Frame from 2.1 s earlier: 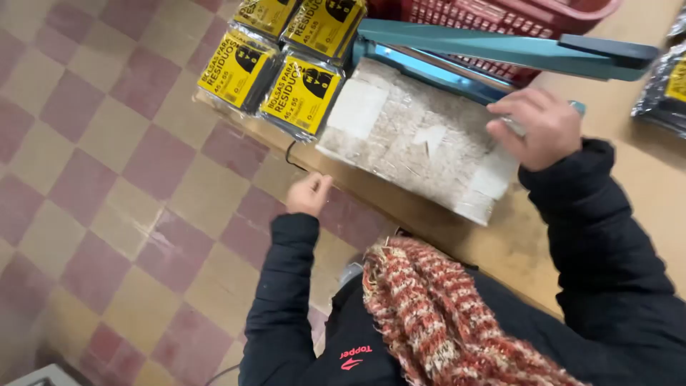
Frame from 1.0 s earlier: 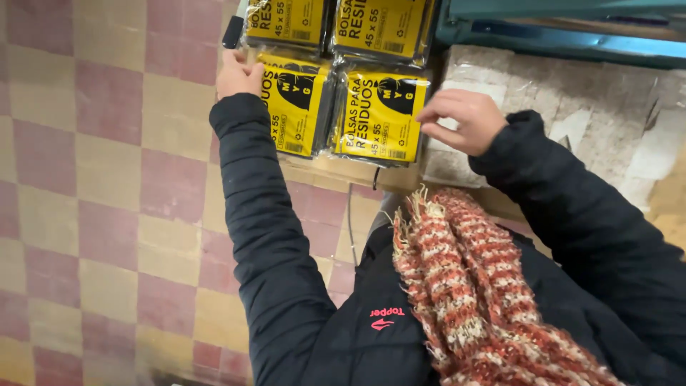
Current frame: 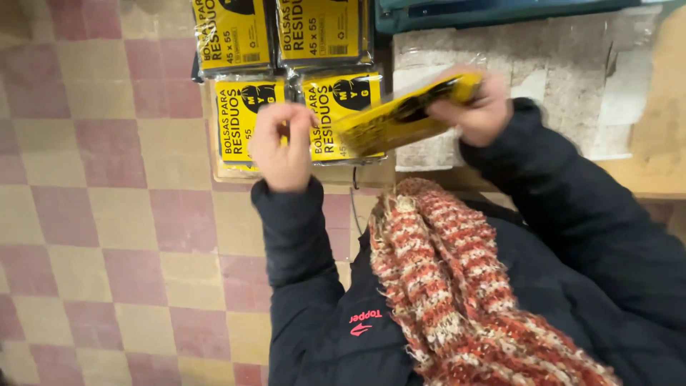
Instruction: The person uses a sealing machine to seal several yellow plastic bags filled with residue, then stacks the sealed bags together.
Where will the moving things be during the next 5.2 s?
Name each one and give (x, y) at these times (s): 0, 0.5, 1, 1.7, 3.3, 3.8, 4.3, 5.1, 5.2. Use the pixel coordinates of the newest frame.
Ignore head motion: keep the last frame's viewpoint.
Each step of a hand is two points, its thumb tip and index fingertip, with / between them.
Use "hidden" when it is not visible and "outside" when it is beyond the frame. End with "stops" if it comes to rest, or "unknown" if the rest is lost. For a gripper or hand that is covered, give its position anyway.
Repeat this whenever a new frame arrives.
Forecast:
teal heat sealer arm: outside outside outside outside outside hidden hidden (458, 4) (457, 3)
yellow garbage bag packet: (405, 114) (527, 89) (506, 87) (509, 52) (546, 32) stops
yellow garbage bag packet: (338, 107) (314, 127) (370, 110) (394, 79) (440, 45) stops
left hand: (302, 111)/(301, 114) (270, 87)/(265, 91) (309, 101)/(305, 105) (337, 56)/(326, 61) (454, 140)/(464, 76) (493, 117)/(511, 56) (498, 129)/(511, 68) (371, 149)/(335, 122) (363, 145)/(336, 130)
right hand: (435, 108)/(431, 92) (557, 69)/(554, 63) (525, 38)/(524, 34) (540, 0)/outside unknown

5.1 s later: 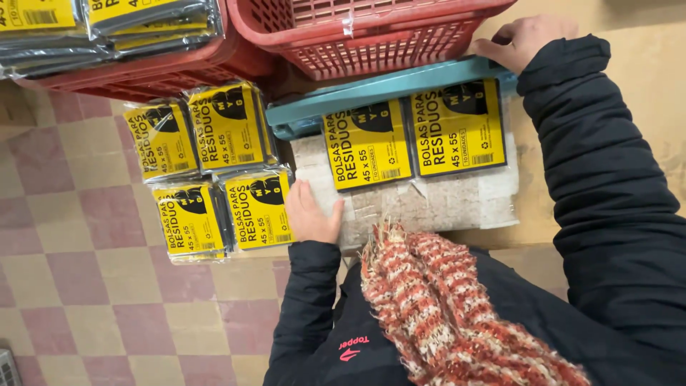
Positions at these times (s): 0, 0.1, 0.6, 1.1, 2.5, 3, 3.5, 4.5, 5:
teal heat sealer arm: (397, 84) (396, 83) (395, 82) (393, 83) (339, 84) stops
yellow garbage bag packet: (459, 125) (459, 125) (459, 125) (459, 125) (424, 103) hidden hidden hidden hidden
yellow garbage bag packet: (368, 143) (368, 143) (368, 143) (368, 143) (398, 167) (447, 134) (520, 161) (528, 157) (528, 157)
yellow garbage bag packet: (190, 220) (190, 220) (190, 220) (190, 220) (190, 220) (190, 220) (190, 220) (185, 216) (131, 312)
left hand: (341, 199)/(305, 179) (334, 196)/(307, 186) (342, 186)/(345, 201) (344, 183)/(347, 192) (363, 134)/(356, 138) (363, 140)/(357, 138) (188, 208)/(174, 214) (188, 168)/(173, 169) (165, 250)/(128, 253)
right hand: (476, 44)/(500, 39) (477, 43)/(502, 39) (481, 41)/(504, 34) (481, 40)/(507, 34) (441, 113)/(452, 103) (480, 128)/(504, 95) (523, 160)/(523, 151) (237, 202)/(241, 178) (263, 205)/(245, 193)

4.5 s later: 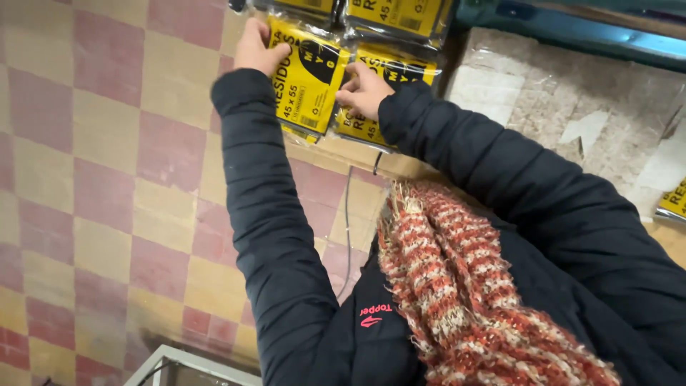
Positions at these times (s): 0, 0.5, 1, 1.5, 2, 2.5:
yellow garbage bag packet: (305, 77) (391, 92) (489, 111) (443, 79) (452, 56) (455, 53)
yellow garbage bag packet: hidden hidden (562, 120) (543, 75) (549, 62) (554, 62)
left hand: (280, 37)/(262, 31) (344, 87)/(320, 66) (444, 66)/(442, 69) (413, 19)/(397, 24) (410, 16)/(401, 15) (410, 17)/(412, 0)
right hand: (339, 92)/(345, 68) (440, 83)/(429, 60) (614, 77)/(603, 77) (616, 25)/(626, 17) (624, 32)/(648, 22) (632, 25)/(632, 15)

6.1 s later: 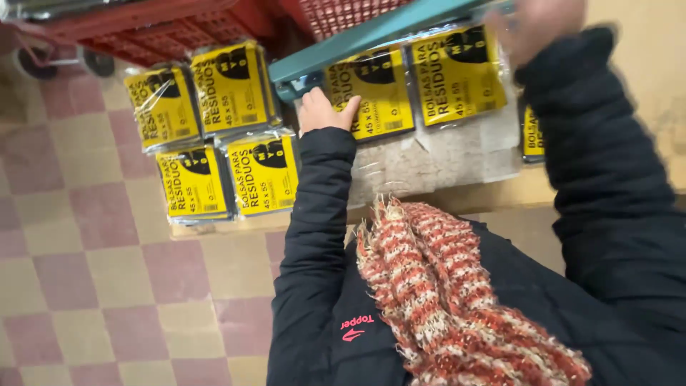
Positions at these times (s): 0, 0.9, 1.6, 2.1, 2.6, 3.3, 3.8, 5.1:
yellow garbage bag packet: (372, 96) (417, 103) (533, 114) (553, 97) (547, 109) (535, 133) stops
yellow garbage bag packet: (193, 183) (193, 183) (193, 183) (193, 183) (193, 183) (185, 172) (346, 167) (350, 188)
left hand: (353, 101)/(321, 96) (393, 102)/(386, 93) (337, 156)/(305, 141) (337, 155)/(294, 138) (178, 192)/(151, 213) (167, 187)/(155, 188) (311, 200)/(285, 178) (297, 188)/(301, 182)
right hand: (487, 22)/(496, 9) (453, 108)/(464, 92) (573, 108)/(581, 89) (489, 84)/(502, 54) (445, 107)/(441, 100) (286, 195)/(280, 192) (368, 169)/(363, 146) (479, 172)/(467, 173)

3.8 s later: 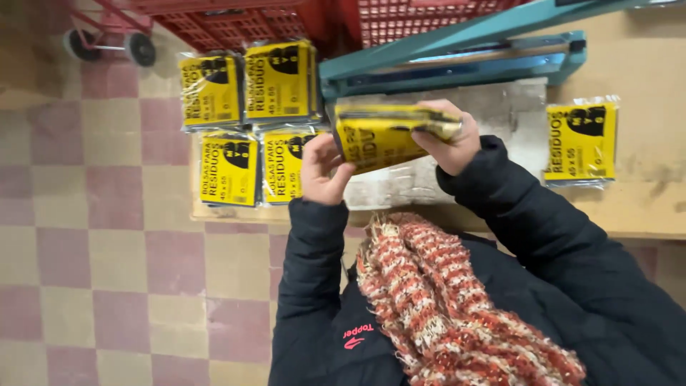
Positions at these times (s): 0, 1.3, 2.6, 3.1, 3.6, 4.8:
yellow garbage bag packet: (391, 134) (398, 152) (389, 107) (390, 103) (396, 88) (396, 88)
yellow garbage bag packet: hidden (485, 124) (469, 94) (468, 87) (483, 80) (483, 80)
left hand: (353, 163)/(333, 138) (344, 148)/(346, 144) (342, 99)/(346, 87) (343, 88)/(334, 89) (420, 108)/(412, 76) (461, 121)/(459, 80)
right hand: (415, 132)/(414, 109) (522, 138)/(509, 141) (507, 47)/(509, 46) (506, 47)/(503, 43) (440, 101)/(444, 72) unknown

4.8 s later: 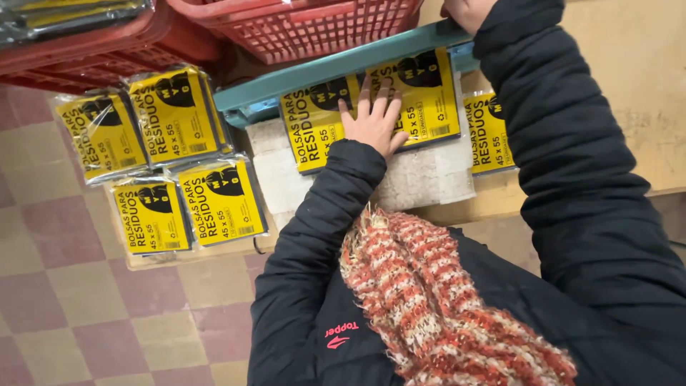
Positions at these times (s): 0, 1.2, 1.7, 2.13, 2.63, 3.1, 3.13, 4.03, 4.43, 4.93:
yellow garbage bag packet: (319, 123) (319, 123) (319, 123) (329, 137) (336, 142) (398, 133) (403, 132) (482, 141) (440, 228) (440, 228)
yellow garbage bag packet: (420, 99) (420, 99) (420, 99) (420, 99) (400, 98) (429, 95) (429, 95) hidden hidden hidden
yellow garbage bag packet: (222, 203) (222, 203) (222, 203) (222, 203) (222, 203) (222, 203) (222, 203) (222, 203) (222, 203) (244, 206)
left hand: (407, 137)/(398, 94) (220, 222)/(204, 237) (217, 217)/(200, 230) (317, 129)/(282, 122) (315, 138)/(302, 131) (362, 131)/(351, 112) (368, 130)/(356, 110) (210, 244)/(193, 253) (230, 212)/(224, 216) (252, 205)/(234, 201)

